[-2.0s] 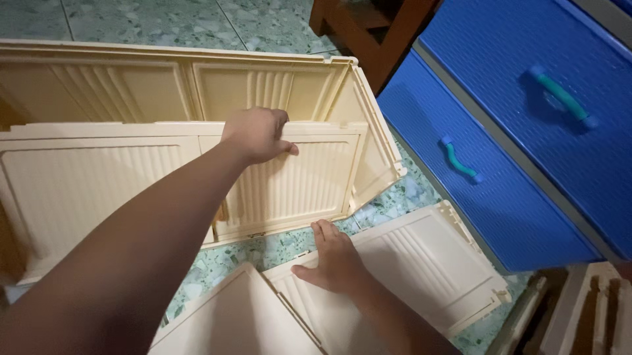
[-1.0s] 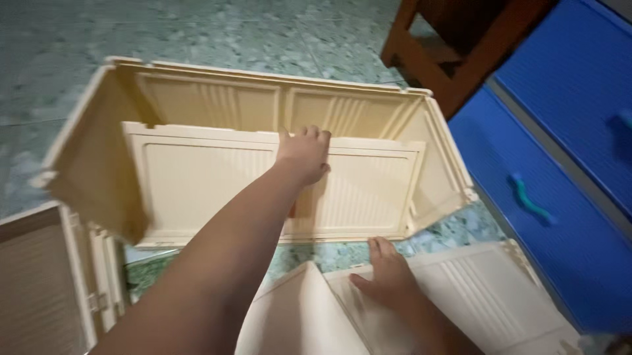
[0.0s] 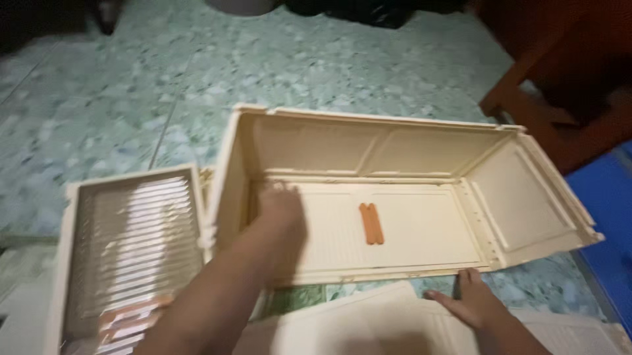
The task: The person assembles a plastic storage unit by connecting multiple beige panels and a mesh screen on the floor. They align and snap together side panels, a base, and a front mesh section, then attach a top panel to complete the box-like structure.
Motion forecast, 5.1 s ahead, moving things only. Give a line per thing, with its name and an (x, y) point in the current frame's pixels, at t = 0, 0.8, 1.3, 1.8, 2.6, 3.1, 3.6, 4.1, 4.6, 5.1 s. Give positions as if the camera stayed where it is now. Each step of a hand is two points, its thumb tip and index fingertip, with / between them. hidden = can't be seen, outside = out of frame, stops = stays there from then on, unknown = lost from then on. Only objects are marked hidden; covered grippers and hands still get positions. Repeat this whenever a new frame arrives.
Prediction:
beige folding storage box: (375, 197) (377, 199) (368, 191) (372, 177) (360, 188) (360, 196) (343, 220) (325, 204) (335, 193) (338, 202)
small beige side panel: (229, 187) (221, 203) (232, 202) (214, 206) (235, 211) (225, 213) (247, 171) stops
left hand: (295, 235)/(293, 188) (222, 216)/(206, 171) (232, 193)/(226, 143) (215, 190)/(211, 138) (228, 119)/(232, 100) (221, 115)/(224, 99) (281, 122)/(275, 112) (441, 150)/(434, 144) (461, 141)/(460, 141) (459, 163)/(464, 157)
right hand: (428, 294)/(462, 272) (303, 276)/(311, 248) (301, 262)/(308, 239) (247, 133)/(240, 99) (238, 121)/(242, 123) (240, 142)/(237, 138) (341, 160)/(335, 117) (527, 167)/(533, 172) (527, 166)/(531, 173) (524, 163)/(528, 169)

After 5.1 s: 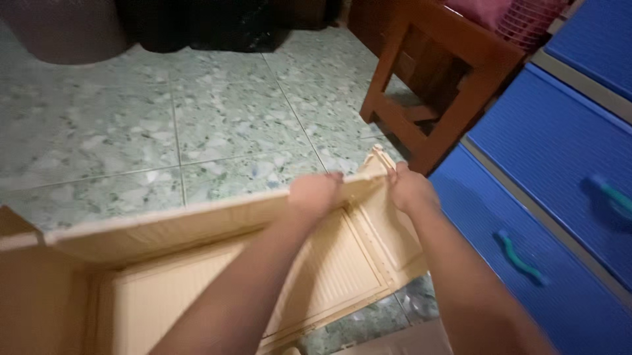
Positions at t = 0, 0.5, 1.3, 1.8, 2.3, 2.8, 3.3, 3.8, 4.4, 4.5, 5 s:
beige folding storage box: (217, 266) (239, 284) (230, 295) (212, 294) (184, 315) (187, 312) (187, 312) (201, 274) (216, 277) (219, 277) (219, 272)
small beige side panel: (39, 291) (39, 291) (28, 337) (49, 328) (43, 324) (127, 324) (148, 312) (154, 301) (134, 302) (133, 302) (164, 303)
left hand: (328, 187)/(334, 177) (336, 295)/(349, 260) (26, 281)/outside (39, 278)/(2, 213) (49, 276)/outside (118, 330)/(111, 295) (86, 344)/(70, 320) (78, 310)/(80, 304) (80, 314)/(85, 305) (81, 314)/(86, 305) (81, 307)/(81, 303)
right hand: (390, 169)/(398, 171) (383, 169)/(390, 172) (355, 175)/(364, 173) (239, 251)/(249, 220) outside/(121, 303) (174, 232)/(175, 255) (153, 277)/(170, 261) (159, 268)/(175, 245) (106, 278)/(124, 256) (101, 281)/(117, 257) (174, 238)/(206, 240)

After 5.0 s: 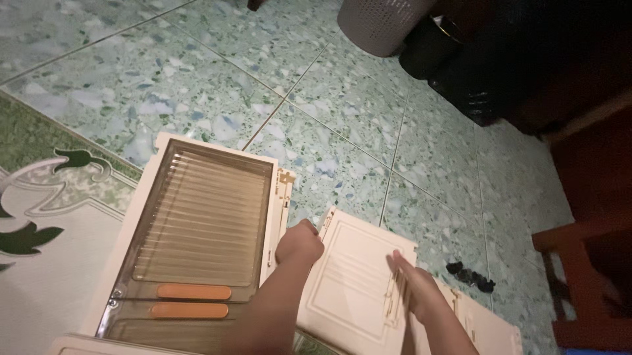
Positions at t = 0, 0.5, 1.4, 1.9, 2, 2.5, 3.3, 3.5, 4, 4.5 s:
beige folding storage box: (464, 325) (416, 305) (456, 319) (434, 345) (436, 352) (436, 352) (436, 352) (436, 352) (436, 352) (418, 354)
small beige side panel: (355, 284) (356, 283) (351, 294) (370, 282) (370, 280) (304, 234) (229, 230) stops
left hand: (317, 239)/(311, 233) (314, 241)/(311, 232) (318, 243)/(316, 233) (327, 232)/(324, 232) (333, 249)/(333, 253) (254, 236)/(257, 239) (239, 269)/(228, 224) (301, 300)/(309, 267) (368, 353)/(376, 340) outside
right hand: (398, 251)/(394, 264) (385, 207)/(383, 229) (334, 223)/(344, 215) (365, 223)/(380, 217) (367, 224)/(385, 216) (360, 305)/(380, 286) outside outside/(335, 352) outside outside

